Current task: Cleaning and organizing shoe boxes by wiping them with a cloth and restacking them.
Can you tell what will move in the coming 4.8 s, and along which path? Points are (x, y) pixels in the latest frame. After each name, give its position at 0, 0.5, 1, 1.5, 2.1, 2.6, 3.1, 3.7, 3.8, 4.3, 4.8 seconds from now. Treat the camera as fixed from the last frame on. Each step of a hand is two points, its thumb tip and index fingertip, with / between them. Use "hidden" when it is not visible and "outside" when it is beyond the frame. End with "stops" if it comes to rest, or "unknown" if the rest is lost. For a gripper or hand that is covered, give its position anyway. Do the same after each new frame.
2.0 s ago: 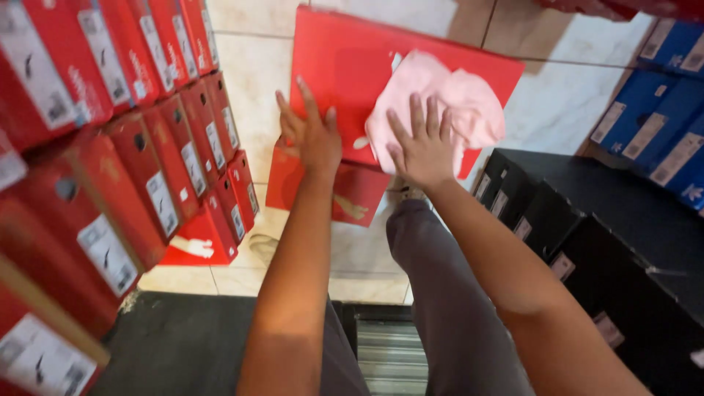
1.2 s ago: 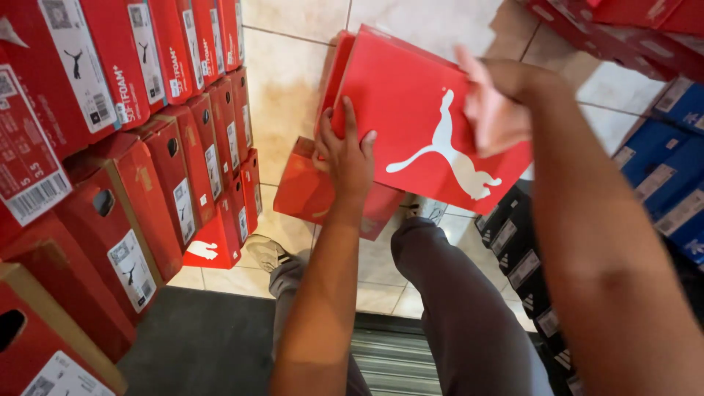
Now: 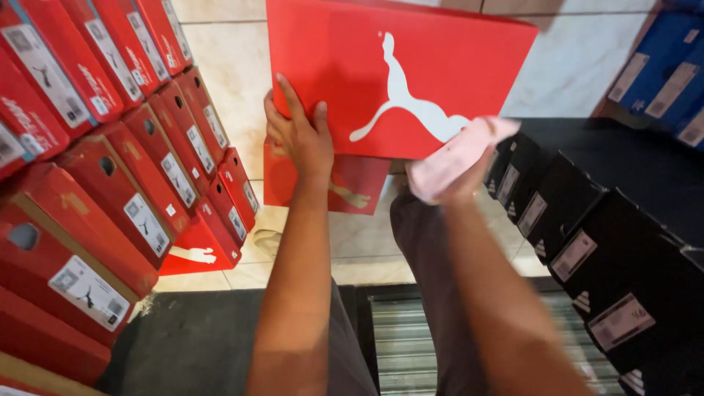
pink cloth: (456, 157) (335, 184) (262, 147) (248, 33) (259, 88) (261, 214) (397, 256) (345, 245) (398, 231) (347, 317) (497, 170)
red shoe box with white Puma logo: (396, 82) (402, 99) (390, 93) (399, 83) (403, 101) (394, 190) (382, 192) (391, 171) (391, 170) (395, 176) (401, 99)
left hand: (324, 104)/(283, 79) (334, 123)/(290, 94) (257, 151)/(254, 139) (253, 55)/(266, 50) (279, 116)/(270, 83) (266, 234)/(263, 218) (352, 282)/(369, 254) (280, 242)/(291, 228) (279, 241)/(289, 227) (257, 229)/(278, 219) (295, 91)/(277, 97)
right hand: (492, 141)/(469, 124) (358, 179)/(343, 174) (397, 164)/(442, 86) (389, 158)/(439, 80) (517, 90)/(526, 62) (547, 230)/(529, 203) (404, 271)/(408, 234) (363, 264)/(340, 251) (415, 247)/(399, 236) (386, 316)/(377, 325) (500, 133)/(512, 112)

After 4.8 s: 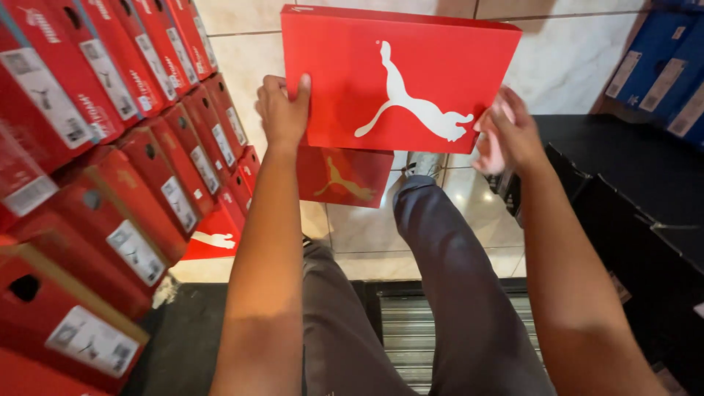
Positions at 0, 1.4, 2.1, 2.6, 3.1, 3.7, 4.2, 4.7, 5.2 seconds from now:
pink cloth: (491, 148) outside (230, 358) (405, 163) (444, 121) (487, 204) outside hidden hidden
red shoe box with white Puma logo: (398, 82) (165, 337) (199, 304) (187, 271) stops
red shoe box with white Puma logo: hidden (374, 104) (374, 104) (374, 104) (370, 89) (384, 155) hidden hidden hidden
left hand: (303, 79)/(287, 87) (15, 386)/(39, 369) (58, 335)/(15, 341) (323, 202)/(315, 190) (310, 95)/(288, 79) (304, 180)/(279, 161) outside outside outside
right hand: (491, 112)/(504, 94) outside/(215, 342) (198, 342)/(222, 308) (391, 158)/(421, 131) (437, 100)/(450, 84) (481, 182)/(485, 162) outside unknown

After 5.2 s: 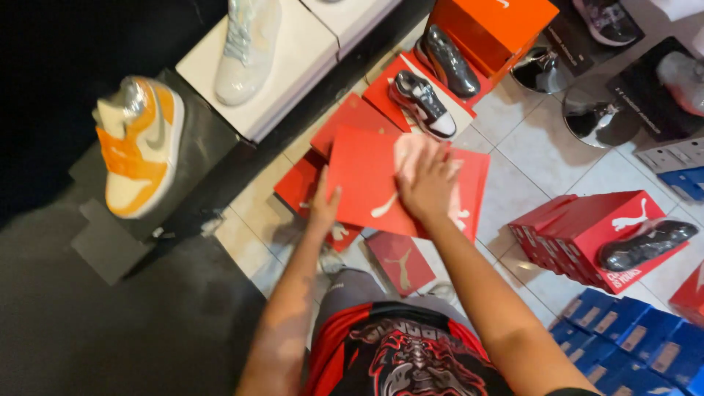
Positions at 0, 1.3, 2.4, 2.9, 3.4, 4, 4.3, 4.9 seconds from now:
pink cloth: (418, 160) (350, 144) (483, 151) (398, 248) (382, 237) (403, 208) (354, 182) (325, 203)
red shoe box with white Puma logo: (405, 185) (397, 207) (402, 192) (416, 183) (411, 185) (424, 198) (430, 198) (424, 198)
left hand: (339, 186)/(326, 165) (335, 199)/(328, 180) (331, 186)/(323, 168) (340, 183)/(331, 160) (341, 177)/(333, 156) (427, 218)/(423, 188) (361, 179)/(345, 158) (333, 218)/(317, 216)
right hand: (395, 178)/(419, 152) (338, 140)/(341, 142) (481, 165)/(491, 158) (450, 240)/(435, 224) (396, 223)/(394, 216) (451, 195)/(462, 160) (469, 214)/(522, 186) (468, 215)/(515, 194)

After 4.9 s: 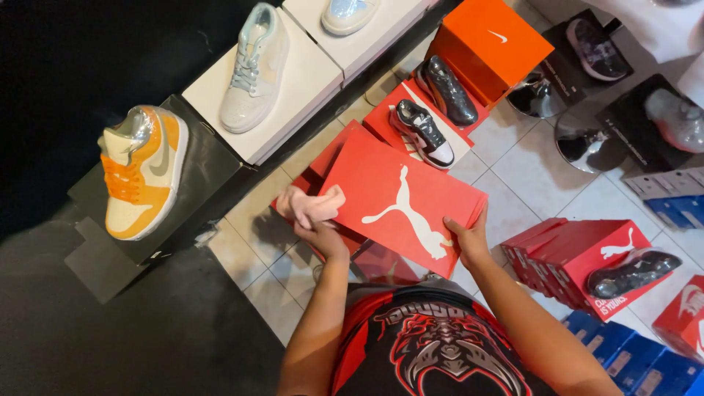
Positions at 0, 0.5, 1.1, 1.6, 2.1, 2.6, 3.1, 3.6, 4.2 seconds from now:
pink cloth: (310, 205) (395, 234) (340, 261) (396, 272) (345, 244) (307, 213) (320, 217) (486, 223) (443, 250)
red shoe box with white Puma logo: (404, 200) (400, 193) (409, 225) (402, 235) (379, 248) (381, 248) (370, 238) (378, 230) (390, 184)
left hand: (317, 219)/(302, 217) (393, 253)/(386, 244) (312, 269)/(317, 247) (392, 307)/(386, 293) (298, 247)/(256, 237) (294, 255)/(264, 240) (295, 255)/(262, 241) (315, 229)/(297, 207) (337, 162)/(321, 152)
right hand: (444, 216)/(487, 198) (440, 214)/(487, 200) (507, 288)/(462, 280) (407, 296)/(396, 271) (355, 275)/(342, 254) (310, 247)/(298, 233) (329, 251)/(318, 240) (491, 260)/(490, 240) (435, 223)/(434, 218)

